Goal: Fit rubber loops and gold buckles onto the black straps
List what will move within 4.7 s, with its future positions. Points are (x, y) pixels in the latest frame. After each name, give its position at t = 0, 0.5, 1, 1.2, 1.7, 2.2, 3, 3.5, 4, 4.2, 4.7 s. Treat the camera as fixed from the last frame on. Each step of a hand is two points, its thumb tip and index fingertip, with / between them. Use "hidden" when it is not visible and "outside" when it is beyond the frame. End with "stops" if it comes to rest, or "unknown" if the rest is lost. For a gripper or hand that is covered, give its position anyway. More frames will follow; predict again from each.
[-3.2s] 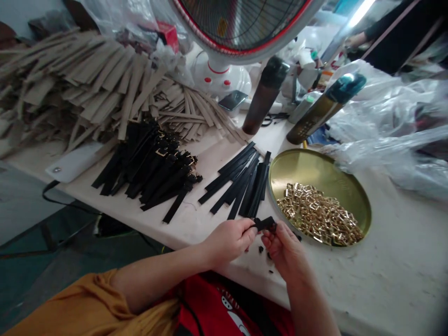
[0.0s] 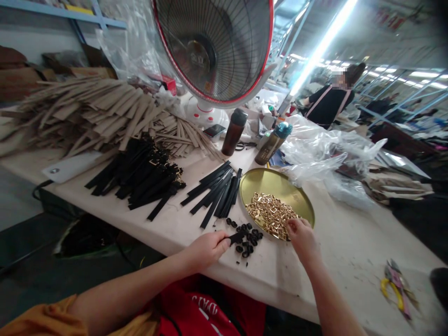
black strap: (228, 241) (222, 234) (222, 234) (223, 237) (226, 243) (224, 252) (224, 262) (222, 261) (220, 262) stops
gold buckle: (287, 225) (233, 242) (233, 237) (234, 240) (236, 247) (231, 253) (225, 259) (223, 258) (219, 261) stops
left hand: (231, 241)/(230, 249) (234, 239)/(233, 240) (230, 236)/(230, 237) (231, 240)/(230, 242) (227, 247)/(227, 254) (228, 260)/(230, 260) (228, 266)/(223, 267) (226, 262)/(222, 266) (222, 268)/(218, 270) (224, 274)/(217, 274) (228, 270)/(217, 271)
right hand: (285, 224)/(285, 225) (238, 241)/(237, 236) (235, 239)/(237, 234) (235, 240)/(236, 235) (239, 247)/(241, 238) (233, 252)/(232, 243) (235, 256)/(232, 263) (230, 257)/(228, 259) (225, 262)/(224, 263) (225, 264)/(224, 267) (224, 261)/(222, 263)

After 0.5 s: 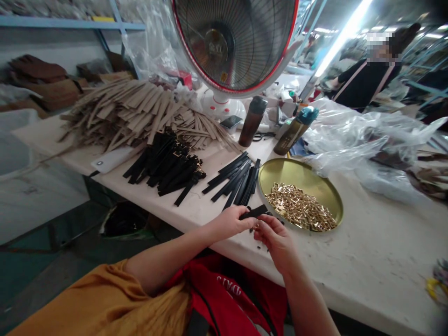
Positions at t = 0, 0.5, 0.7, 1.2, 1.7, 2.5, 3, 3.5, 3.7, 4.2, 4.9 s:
black strap: (245, 217) (244, 217) (245, 220) (249, 225) (247, 233) (247, 242) (246, 241) (244, 242) (243, 244) (242, 242) (232, 224)
gold buckle: (256, 224) (256, 220) (256, 224) (259, 229) (254, 234) (249, 239) (247, 238) (242, 241) (245, 243) (244, 241) hidden
left hand: (257, 220)/(256, 222) (253, 219)/(253, 221) (253, 223)/(253, 225) (251, 228)/(250, 234) (252, 240)/(253, 240) (252, 245)/(247, 246) (250, 242)/(246, 245) (246, 247)/(242, 249) (248, 252)/(242, 252) (252, 248)/(242, 249) (237, 225)/(236, 230)
right hand: (261, 222)/(259, 219) (258, 221)/(259, 218) (258, 223)/(258, 219) (262, 228)/(264, 221) (256, 233)/(254, 226) (258, 237)/(255, 244) (254, 237)/(251, 239) (249, 242)/(247, 243) (249, 244)/(247, 247) (248, 241)/(245, 244) (250, 208)/(251, 208)

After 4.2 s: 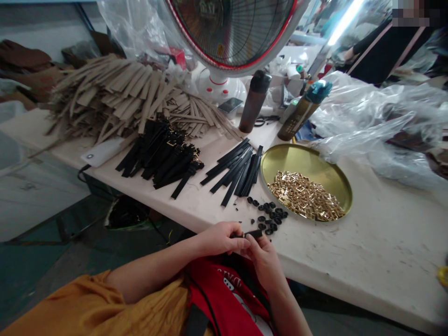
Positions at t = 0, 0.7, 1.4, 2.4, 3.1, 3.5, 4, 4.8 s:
black strap: (242, 236) (231, 217) (236, 218) (246, 232) (239, 241) (238, 243) (237, 248) (237, 253)
gold buckle: (244, 235) hidden hidden (246, 231) (252, 237) (256, 240) (255, 250) hidden
black rubber loop: (255, 203) (248, 198) (251, 212) (251, 235) (246, 245) (245, 245) (240, 252) (239, 255)
left hand: (252, 243)/(241, 243) (236, 218)/(235, 223) (240, 221)/(242, 224) (248, 236)/(245, 227) (241, 248)/(239, 244) (239, 251)/(243, 248) (236, 257)/(241, 249) (234, 260)/(242, 257)
right hand: (247, 235)/(245, 237) (250, 199)/(251, 199) (254, 215)/(252, 208) (267, 230)/(256, 234) (256, 242)/(248, 240) (253, 239)/(254, 244) (245, 248)/(247, 247) (239, 254)/(242, 257)

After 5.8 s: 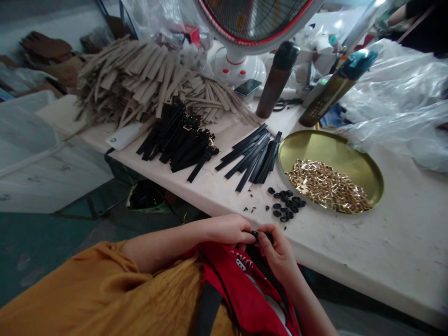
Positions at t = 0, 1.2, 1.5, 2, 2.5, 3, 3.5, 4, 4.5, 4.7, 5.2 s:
black strap: (253, 235) (253, 233) (249, 223) (242, 214) (203, 165) (207, 162) stops
black rubber loop: (255, 234) (254, 233) (254, 224) (245, 215) (219, 155) (220, 154) stops
bunch of black straps: (255, 154) (255, 154) (255, 154) (255, 154) (255, 154) (255, 155) (258, 157) (259, 157) (256, 144) (256, 139) (276, 109)
left hand: (255, 241)/(248, 247) (253, 242)/(253, 249) (246, 229)/(239, 230) (236, 220)/(234, 229) (211, 164)/(215, 159) (236, 154)/(235, 156) (261, 143)/(250, 136) (276, 162)/(265, 135) (265, 148)/(259, 140) (260, 146)/(255, 140) (276, 132)/(271, 108)
right hand: (260, 234)/(259, 234) (258, 231)/(254, 221) (258, 226)/(253, 221) (246, 210)/(239, 213) (248, 212)/(248, 200) (252, 214)/(249, 208) (258, 214)/(253, 208) (258, 215)/(254, 207) (258, 214)/(253, 208) (258, 214)/(253, 207) (279, 171)/(282, 163)

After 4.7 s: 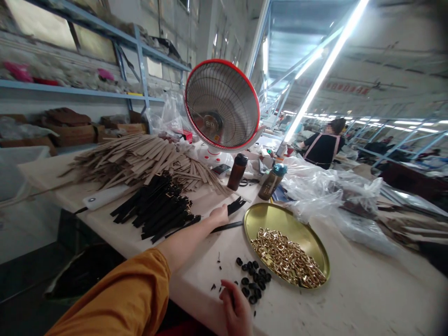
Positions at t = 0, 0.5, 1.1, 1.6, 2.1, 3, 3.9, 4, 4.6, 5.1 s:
bunch of black straps: (227, 210) (234, 195) (234, 219) (226, 220) (232, 230) stops
black strap: hidden hidden hidden hidden hidden (232, 224) (212, 285) (214, 283) (223, 279) (223, 292)
black rubber loop: hidden hidden hidden hidden hidden hidden (254, 260) (243, 259) (246, 269) (239, 291)
left hand: (230, 216)/(227, 210) (234, 211)/(231, 195) (231, 237)/(230, 218) (222, 235)/(225, 214) (230, 226)/(227, 220) (236, 227)/(235, 224) (225, 274)/(229, 277) (226, 273)/(229, 276) (226, 280)/(224, 292) (224, 294)/(220, 304)
right hand: (227, 292)/(222, 283) (240, 242)/(244, 234) (228, 228)/(231, 221) (239, 255)/(240, 250) (245, 272)/(243, 265) (238, 286)/(237, 280) (256, 263)/(254, 262) (244, 258)/(244, 260) (248, 271)/(248, 269) (239, 290)/(240, 286)

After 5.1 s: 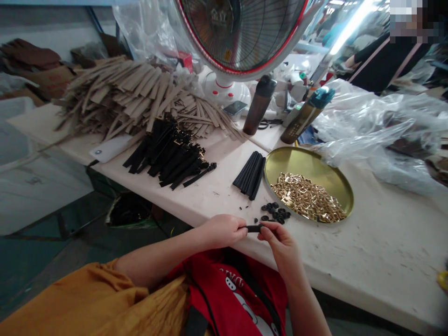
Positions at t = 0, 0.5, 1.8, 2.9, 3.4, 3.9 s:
black strap: (245, 229) (251, 242) (243, 241) (235, 257) stops
black rubber loop: (260, 228) (263, 242) (283, 244) (274, 242) (274, 245) (275, 249)
left hand: (248, 232)/(243, 238) (255, 244)/(253, 253) (253, 242)/(251, 249) (253, 252)/(263, 270) (252, 251)/(266, 271) (251, 246)/(265, 260)
right hand: (262, 228)/(261, 224) (267, 239)/(264, 242) (288, 241)/(279, 236) (278, 240)/(271, 235) (278, 244)/(274, 246) (274, 249)/(278, 250)

